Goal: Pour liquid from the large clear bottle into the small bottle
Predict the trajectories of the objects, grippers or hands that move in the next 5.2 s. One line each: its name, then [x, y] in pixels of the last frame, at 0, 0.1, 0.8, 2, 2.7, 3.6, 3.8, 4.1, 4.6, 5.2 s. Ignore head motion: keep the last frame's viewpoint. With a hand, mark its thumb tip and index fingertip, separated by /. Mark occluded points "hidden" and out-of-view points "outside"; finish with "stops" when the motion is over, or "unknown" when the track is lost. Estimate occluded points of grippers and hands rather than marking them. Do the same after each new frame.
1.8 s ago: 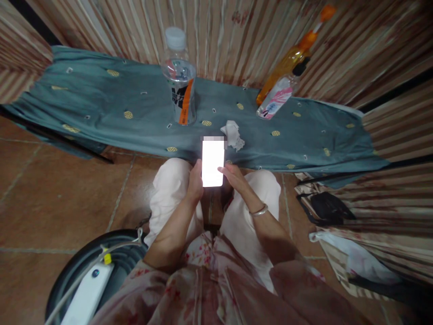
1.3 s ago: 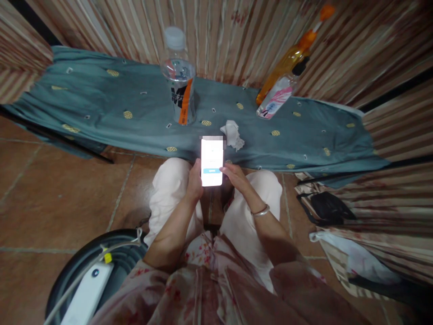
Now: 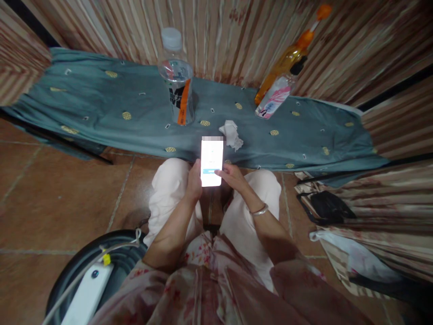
right hand: [210, 171]/[212, 171] [211, 170]/[212, 172] [213, 169]/[216, 174] [225, 153]/[226, 161] [226, 156]/[225, 163] [217, 167]/[219, 175] unknown

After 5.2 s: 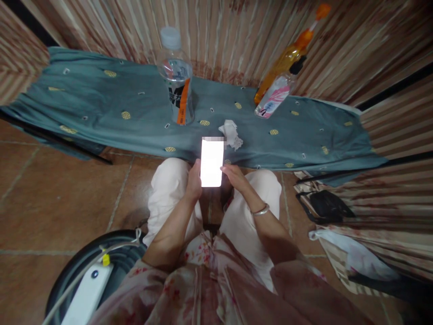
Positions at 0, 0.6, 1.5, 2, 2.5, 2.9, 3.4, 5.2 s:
right hand: [220, 167]/[227, 174] [219, 168]/[225, 174] [220, 168]/[225, 174] [220, 168]/[224, 174] [219, 168]/[224, 175] [219, 169]/[220, 175] [217, 171]/[217, 175] [213, 180]/[209, 172]

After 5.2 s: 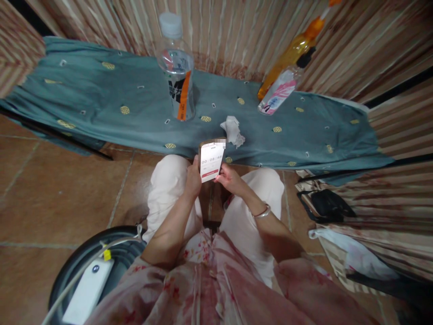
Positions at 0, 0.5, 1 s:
smartphone with lit screen: [212, 161] [216, 144] [219, 145]
left hand: [203, 155]/[209, 161] [200, 132]/[207, 145] [203, 133]/[213, 141]
right hand: [214, 178]/[210, 169] [218, 165]/[212, 151] [220, 161]/[214, 151]

